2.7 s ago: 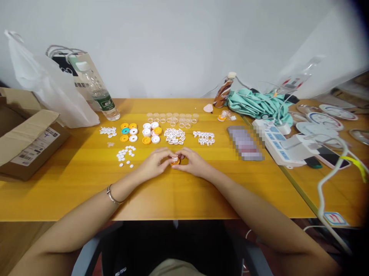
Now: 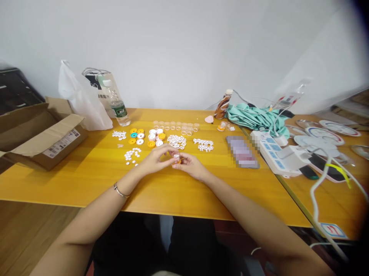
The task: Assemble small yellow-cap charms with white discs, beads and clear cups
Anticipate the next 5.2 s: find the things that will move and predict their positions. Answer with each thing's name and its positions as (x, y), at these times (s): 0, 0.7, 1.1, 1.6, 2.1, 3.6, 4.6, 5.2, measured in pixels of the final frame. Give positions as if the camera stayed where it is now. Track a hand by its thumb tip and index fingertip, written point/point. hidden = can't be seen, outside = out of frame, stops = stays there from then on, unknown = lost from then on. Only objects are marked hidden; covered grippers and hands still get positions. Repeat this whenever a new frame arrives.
yellow cap with white dice beads: (176, 161) (181, 157) (183, 157) (182, 157) (180, 159) (179, 158) (177, 160) (176, 160)
left hand: (176, 159)/(179, 153) (178, 158)/(173, 153) (180, 159)/(175, 153) (179, 158)/(178, 149) (179, 155)/(173, 151) (177, 154)/(175, 148) (172, 153)/(176, 140) (171, 151)/(173, 139)
right hand: (172, 167)/(171, 157) (175, 162)/(177, 155) (178, 160)/(182, 156) (175, 162)/(181, 156) (173, 161)/(179, 157) (172, 163)/(180, 157) (174, 164)/(174, 157) (174, 163)/(174, 156)

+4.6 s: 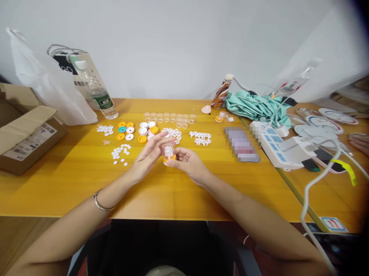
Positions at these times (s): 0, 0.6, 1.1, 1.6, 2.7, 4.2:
left hand: (163, 152)/(168, 136) (161, 150)/(164, 135) (164, 148)/(173, 146) (166, 152)/(173, 149) (168, 156)/(174, 151) (167, 157)/(171, 153)
right hand: (166, 164)/(167, 155) (166, 164)/(166, 155) (168, 159)/(166, 154) (167, 162)/(164, 157) (167, 163)/(161, 158) (173, 156)/(164, 159)

